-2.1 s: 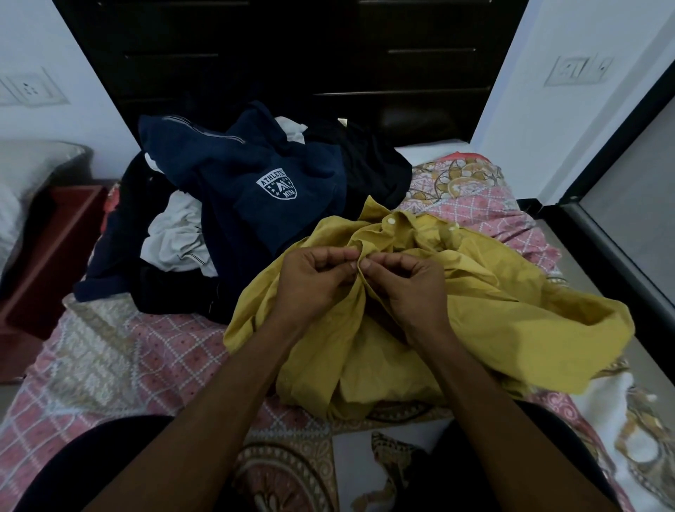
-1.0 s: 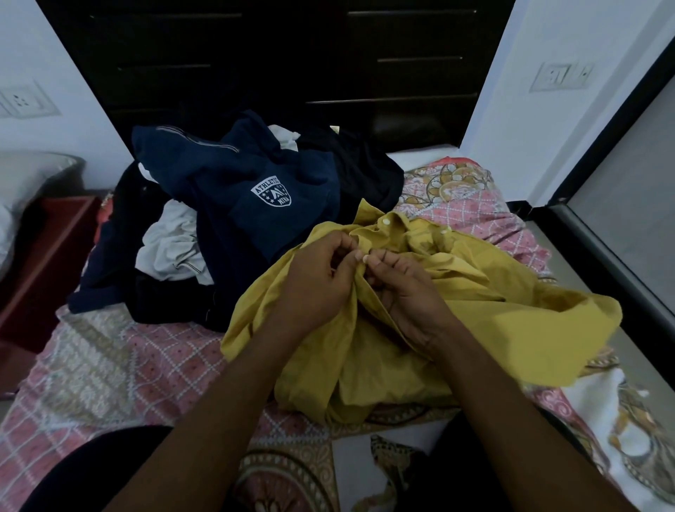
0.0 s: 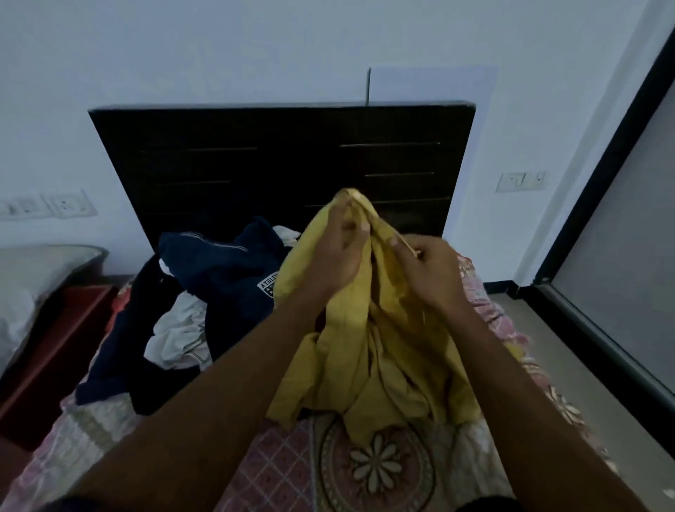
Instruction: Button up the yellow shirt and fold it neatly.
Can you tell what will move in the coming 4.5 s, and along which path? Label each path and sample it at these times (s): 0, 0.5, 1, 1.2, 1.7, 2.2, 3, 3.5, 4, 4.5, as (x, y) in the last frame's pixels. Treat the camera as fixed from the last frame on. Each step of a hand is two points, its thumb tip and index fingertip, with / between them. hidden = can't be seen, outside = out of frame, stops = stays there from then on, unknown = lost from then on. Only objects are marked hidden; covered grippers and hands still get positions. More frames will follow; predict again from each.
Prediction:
yellow button-up shirt: (378, 322) (379, 355) (369, 354) (368, 352) stops
left hand: (364, 223)/(359, 205) (321, 298)/(326, 299) (344, 359)/(360, 364) (354, 357)/(359, 362) (357, 347)/(357, 347) (346, 346)/(341, 345) (347, 350)/(349, 352) stops
right hand: (394, 234)/(385, 247) (383, 319)/(383, 324) (364, 361)/(352, 359) (360, 352)/(353, 358) (374, 346)/(375, 334) (350, 351)/(353, 355) (353, 351)/(351, 355) (355, 350)/(354, 348) (356, 361)/(356, 356) (354, 356)/(354, 358)

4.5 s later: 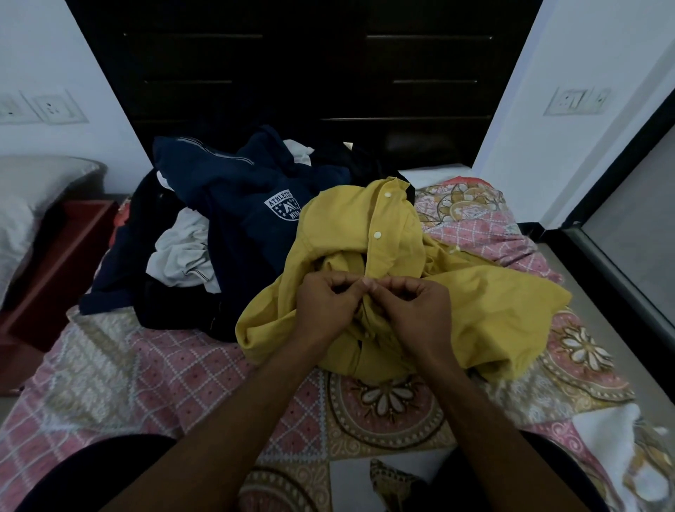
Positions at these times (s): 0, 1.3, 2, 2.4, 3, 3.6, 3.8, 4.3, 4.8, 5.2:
yellow button-up shirt: (384, 277) (413, 280) (398, 280) (394, 283) (390, 282) stops
left hand: (364, 277)/(370, 278) (403, 187)/(397, 175) (339, 271)/(351, 251) (381, 306)/(358, 297) (367, 269)/(356, 278) (389, 277)/(382, 286) (384, 274)/(379, 279) (385, 276)/(379, 279) (385, 274)/(379, 273) (380, 284)/(379, 281)
right hand: (372, 282)/(372, 284) (453, 242)/(443, 251) (412, 265)/(425, 271) (425, 266)/(417, 286) (433, 277)/(423, 257) (402, 285)/(408, 254) (398, 289)/(402, 260) (401, 282)/(405, 263) (394, 281)/(404, 262) (394, 285)/(399, 270)

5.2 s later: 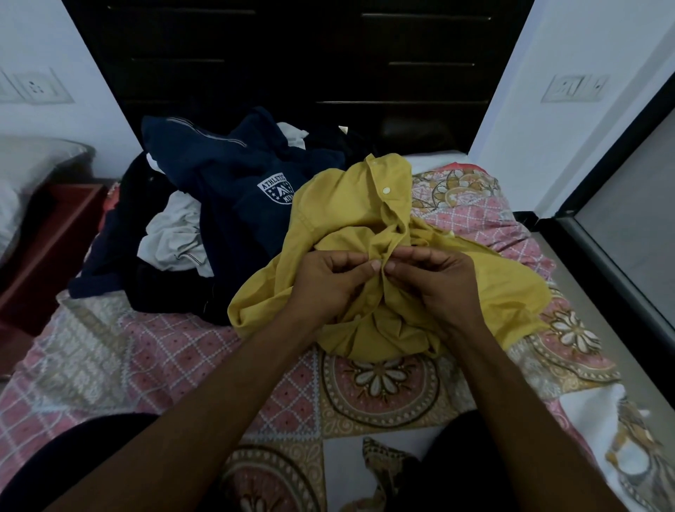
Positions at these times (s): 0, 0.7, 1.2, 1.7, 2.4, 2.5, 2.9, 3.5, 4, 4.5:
left hand: (374, 266)/(373, 263) (381, 254)/(380, 255) (369, 255)/(379, 263) (359, 228)/(360, 231) (372, 227)/(360, 196) (357, 256)/(340, 227) (352, 249)/(355, 254) (364, 285)/(353, 269) (368, 298)/(356, 298) (360, 294)/(357, 300)
right hand: (388, 267)/(393, 252) (384, 263)/(407, 263) (383, 264)/(418, 261) (369, 259)/(390, 247) (403, 245)/(414, 233) (382, 260)/(392, 256) (439, 236)/(442, 239) (381, 271)/(403, 257) (385, 269)/(389, 276) (385, 294)/(380, 294)

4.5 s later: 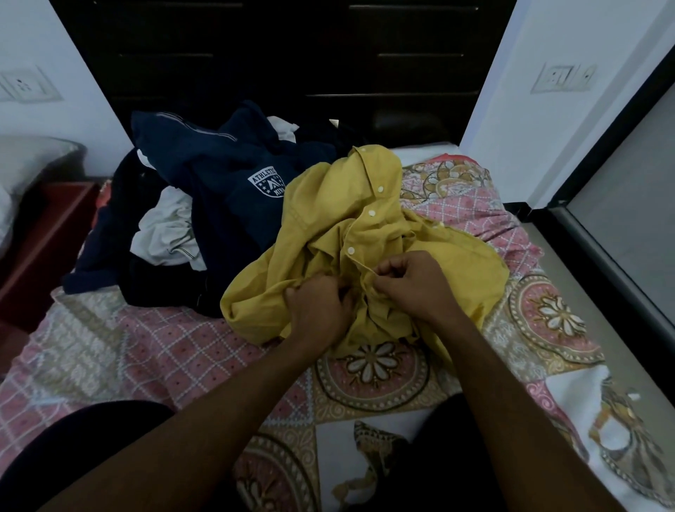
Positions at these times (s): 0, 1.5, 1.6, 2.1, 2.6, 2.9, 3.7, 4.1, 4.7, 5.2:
left hand: (351, 283)/(348, 289) (366, 250)/(364, 254) (364, 251)/(365, 252) (358, 250)/(365, 248) (357, 245)/(368, 247) (349, 244)/(361, 248) (370, 246)/(372, 249) (357, 204)/(357, 210) (364, 300)/(374, 272) (399, 284)/(385, 282)
right hand: (375, 282)/(370, 283) (370, 253)/(373, 236) (372, 254)/(373, 235) (367, 255)/(374, 243) (362, 254)/(369, 243) (360, 252)/(368, 245) (377, 252)/(375, 251) (371, 243)/(380, 223) (418, 226)/(433, 220) (408, 259)/(406, 286)

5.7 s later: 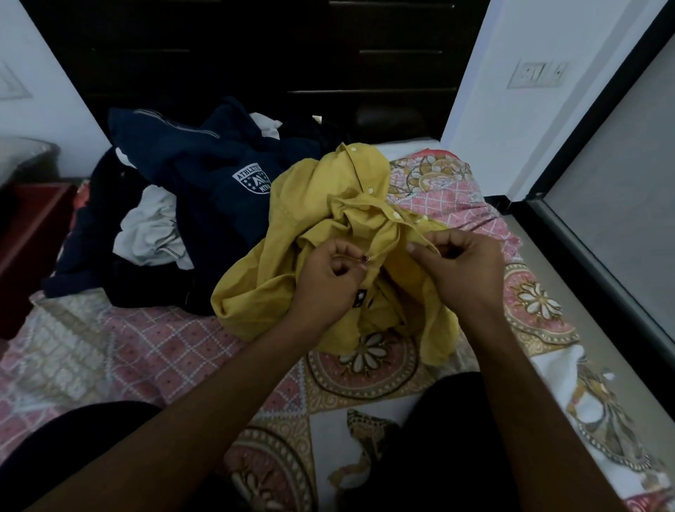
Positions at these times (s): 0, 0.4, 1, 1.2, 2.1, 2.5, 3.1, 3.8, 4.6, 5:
left hand: (364, 262)/(362, 259) (373, 281)/(374, 268) (401, 285)/(396, 289) (390, 283)/(384, 291) (370, 268)/(374, 272) (364, 264)/(367, 269) (364, 258)/(366, 263) (367, 262)/(369, 263) (373, 273)/(372, 264) (368, 270)/(366, 256)
right hand: (406, 242)/(416, 237) (391, 261)/(383, 266) (385, 267)/(399, 278) (382, 267)/(394, 278) (377, 270)/(387, 256) (377, 273)/(377, 257) (366, 280)/(367, 269) (371, 275)/(377, 261) (371, 280)/(372, 267) (373, 270)/(371, 268)

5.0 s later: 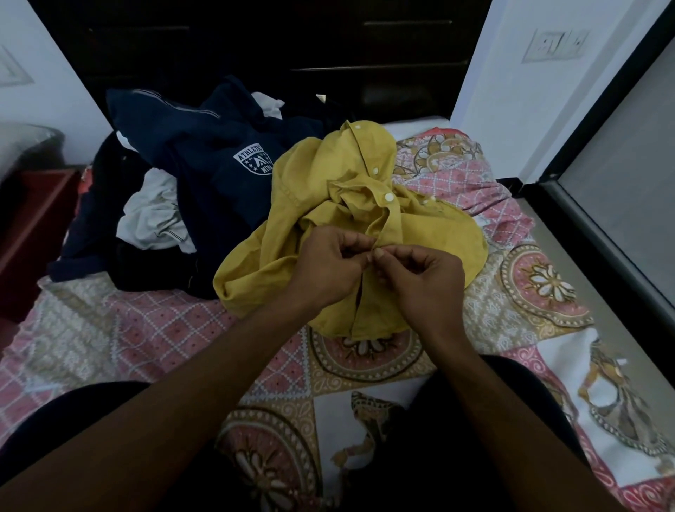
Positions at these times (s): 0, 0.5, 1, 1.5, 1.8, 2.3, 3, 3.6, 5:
left hand: (375, 251)/(373, 236) (380, 250)/(383, 237) (379, 251)/(381, 253) (369, 245)/(374, 246) (367, 245)/(369, 243) (368, 247)/(371, 239) (381, 233)/(389, 236) (382, 248)/(386, 247) (354, 226)/(342, 232)
right hand: (380, 250)/(377, 248) (384, 251)/(388, 246) (385, 255)/(388, 246) (370, 258)/(379, 246) (371, 261)/(376, 250) (380, 253)/(383, 238) (398, 240)/(400, 235) (398, 248)/(393, 239) (366, 301)/(368, 301)

